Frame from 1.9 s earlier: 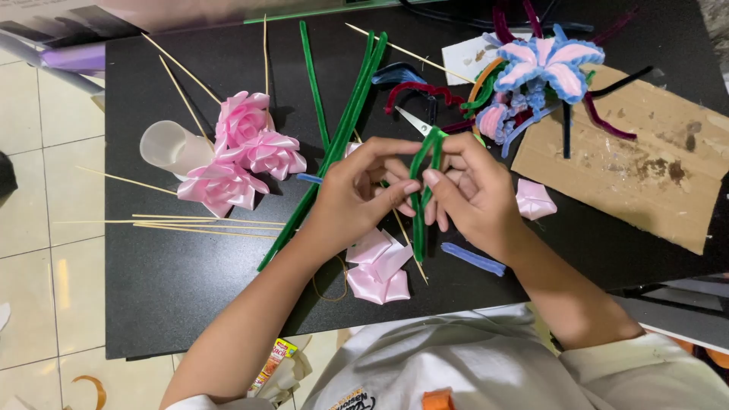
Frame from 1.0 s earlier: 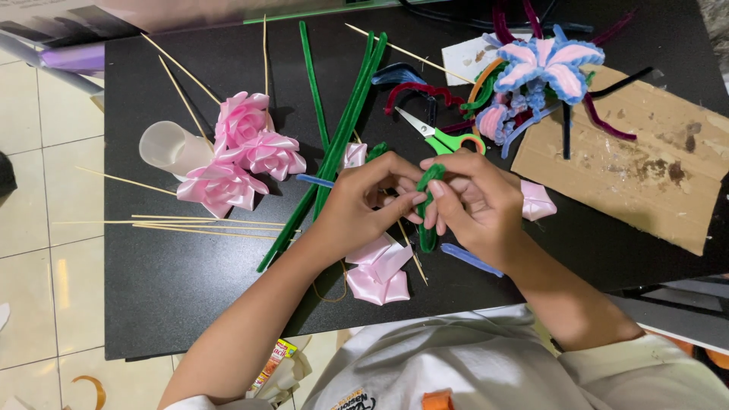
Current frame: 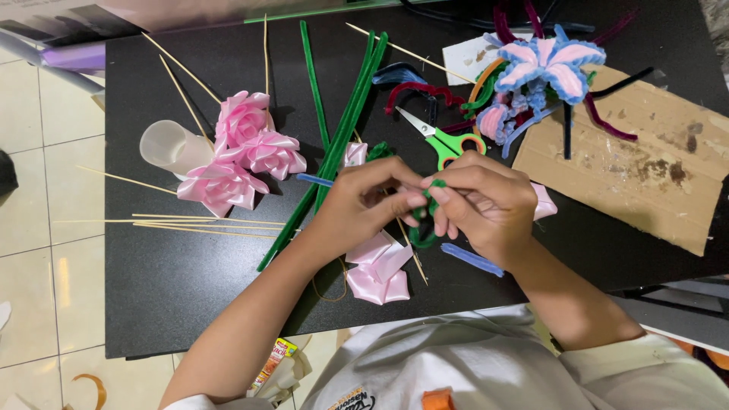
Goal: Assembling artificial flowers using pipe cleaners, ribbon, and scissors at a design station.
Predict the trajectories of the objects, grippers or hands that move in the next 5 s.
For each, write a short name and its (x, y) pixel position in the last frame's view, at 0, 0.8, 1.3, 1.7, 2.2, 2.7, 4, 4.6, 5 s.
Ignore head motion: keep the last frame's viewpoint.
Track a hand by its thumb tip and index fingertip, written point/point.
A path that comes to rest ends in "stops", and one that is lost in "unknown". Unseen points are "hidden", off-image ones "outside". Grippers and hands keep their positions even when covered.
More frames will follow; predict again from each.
left hand: (423, 199)/(430, 189) (423, 209)/(421, 176) (423, 200)/(425, 188) (421, 199)/(424, 192) (421, 198)/(425, 196) (419, 198)/(423, 198) (421, 198)/(422, 209) (423, 204)/(422, 215) (423, 206)/(418, 220)
right hand: (441, 184)/(429, 185) (428, 194)/(417, 199) (431, 194)/(417, 186) (431, 198)/(432, 195) (440, 200)/(442, 196) (431, 202)/(437, 199) (442, 203)/(442, 199) (441, 209)/(441, 202) (439, 207)/(439, 205)

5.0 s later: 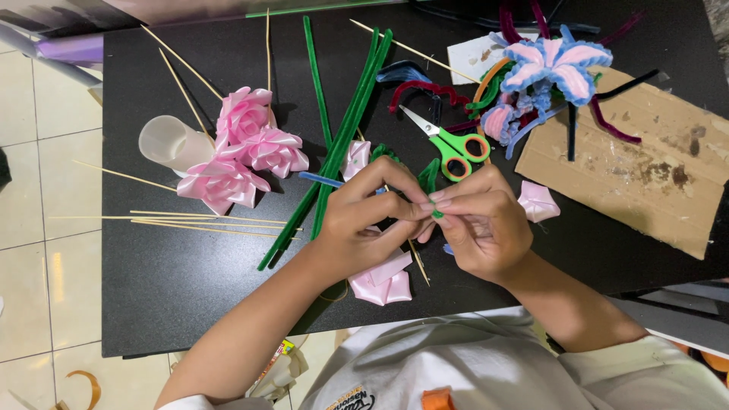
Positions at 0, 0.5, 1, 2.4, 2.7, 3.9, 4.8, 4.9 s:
folded green pipe cleaner: (436, 211) (436, 211) (431, 208) (364, 155) (365, 157) (374, 171) (383, 183) (382, 183)
left hand: (430, 207)/(425, 221) (430, 205)/(425, 219) (435, 215)/(448, 189) (295, 118)/(301, 113) (295, 117)/(300, 115) (303, 123)/(302, 123) (326, 139)/(329, 138) (328, 141)/(328, 138)
right hand: (445, 208)/(445, 206) (441, 209)/(440, 207) (444, 209)/(442, 207) (411, 197)/(414, 171) (411, 197)/(415, 183) (406, 199)/(424, 152) (400, 202)/(391, 181) (400, 204)/(390, 186)

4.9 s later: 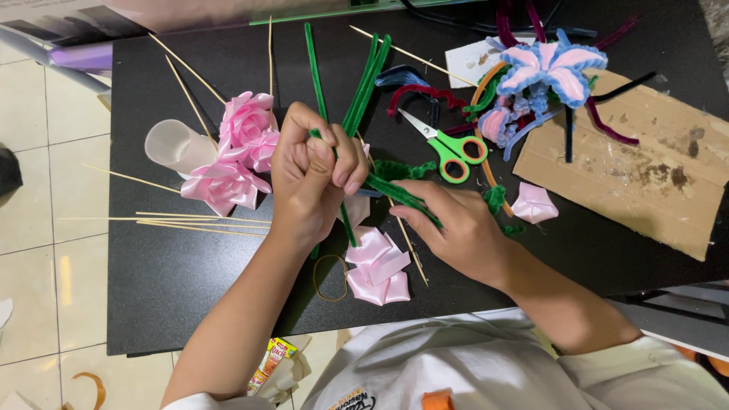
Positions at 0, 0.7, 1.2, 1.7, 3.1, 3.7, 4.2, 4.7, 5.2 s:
folded green pipe cleaner: (379, 183) (371, 182) (360, 176) (357, 175) (345, 158) (354, 140) (351, 142) (339, 136) (313, 131)
left hand: (325, 142)/(326, 140) (316, 139)/(315, 137) (298, 134)/(296, 130) (296, 134)/(292, 130) (379, 161)/(386, 118) (391, 159)/(399, 144) (398, 168)/(400, 153) (396, 157)/(398, 146) (381, 146)/(376, 130)
right hand: (397, 204)/(388, 187) (405, 205)/(400, 203) (408, 201)/(399, 203) (409, 205)/(395, 199) (417, 191)/(414, 184) (408, 191)/(415, 192) (407, 187)/(418, 194) (436, 164)/(442, 143) (459, 167)/(477, 159)

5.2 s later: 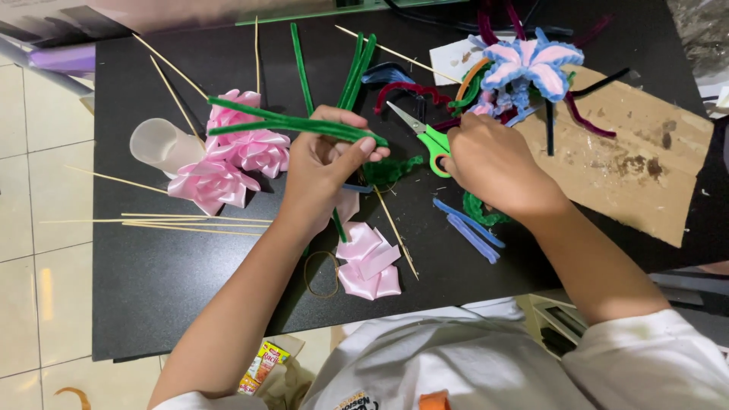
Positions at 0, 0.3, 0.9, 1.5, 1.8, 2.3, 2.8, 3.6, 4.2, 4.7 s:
folded green pipe cleaner: (302, 125) (297, 125) (286, 147) (294, 156) (304, 158) (320, 174) (313, 171) (317, 173) (317, 174) (310, 171)
green and orange scissors: (427, 133) (443, 121) (419, 196) (410, 214) (411, 204) (414, 188) (408, 179) (405, 189) (403, 193) (407, 196)
left hand: (370, 140)/(364, 124) (367, 132)/(357, 124) (345, 135)/(329, 140) (352, 136)/(338, 139) (360, 140)/(348, 146) (378, 152)/(363, 156) (370, 150)/(355, 155) (374, 152)/(359, 157) (374, 151)/(358, 157) (367, 148)/(352, 151)
right hand: (447, 162)/(464, 154) (470, 155)/(474, 152) (424, 209)/(408, 246) (485, 253)/(384, 280) (481, 240)/(385, 270) (475, 221)/(382, 253) (443, 216)/(411, 233) (417, 231)/(411, 242) (409, 233)/(415, 245) (441, 242)/(379, 236)

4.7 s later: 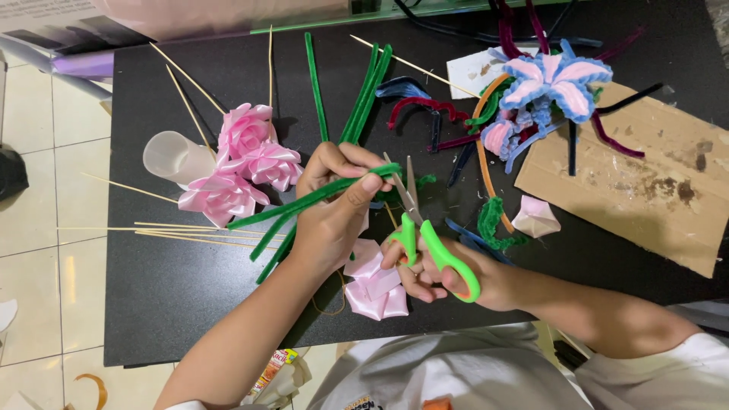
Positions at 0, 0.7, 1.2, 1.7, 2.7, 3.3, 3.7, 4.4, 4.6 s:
folded green pipe cleaner: (317, 197) (284, 175) (299, 163) (342, 144) (502, 125) (446, 145) stops
green and orange scissors: (416, 222) (434, 206) (450, 148) (450, 152) (445, 161) stops
green pipe cleaner leaf: (491, 223) (491, 223) (491, 223) (491, 223) (491, 223) (491, 223) (493, 228) (437, 215) (425, 198)
left hand: (375, 174)/(360, 176) (320, 147)/(318, 152) (366, 156)/(361, 150) (389, 179)/(390, 144) (414, 196)/(424, 195) (374, 180)/(381, 165) (390, 189)/(417, 186) (427, 223)/(440, 175) (414, 209)/(417, 167)
right hand: (449, 275)/(386, 259) (433, 258)/(439, 243) (475, 175)/(500, 155) (474, 175)/(493, 168) (493, 150)/(489, 150) (488, 151)/(483, 138) (509, 216)/(488, 218) (455, 186)/(441, 181) (458, 185)/(448, 166)

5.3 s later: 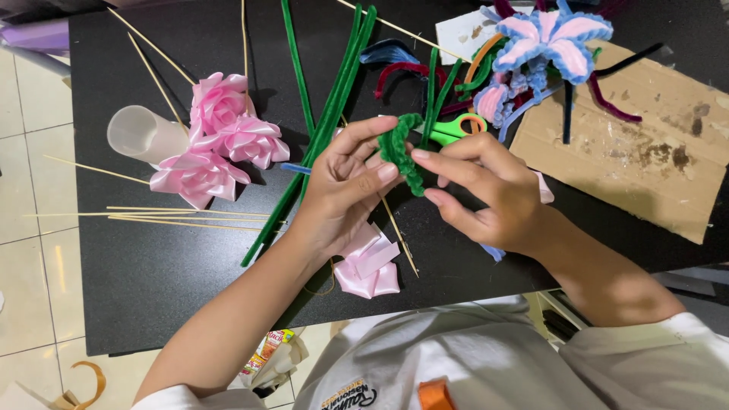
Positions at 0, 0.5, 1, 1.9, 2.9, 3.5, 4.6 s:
green pipe cleaner leaf: (400, 150) (398, 150) (398, 149) (408, 154) (420, 166) (420, 163) (416, 158)
left hand: (392, 174)/(391, 124) (391, 172)/(388, 122) (391, 170)/(388, 122) (399, 181)/(394, 131) (410, 194)/(407, 151) (408, 189)/(401, 150) (408, 178)/(390, 117)
right hand: (429, 188)/(420, 156) (427, 192)/(415, 160) (427, 191)/(411, 166) (431, 191)/(413, 168) (430, 193)/(423, 180) (435, 184)/(420, 180) (417, 183)/(410, 186)

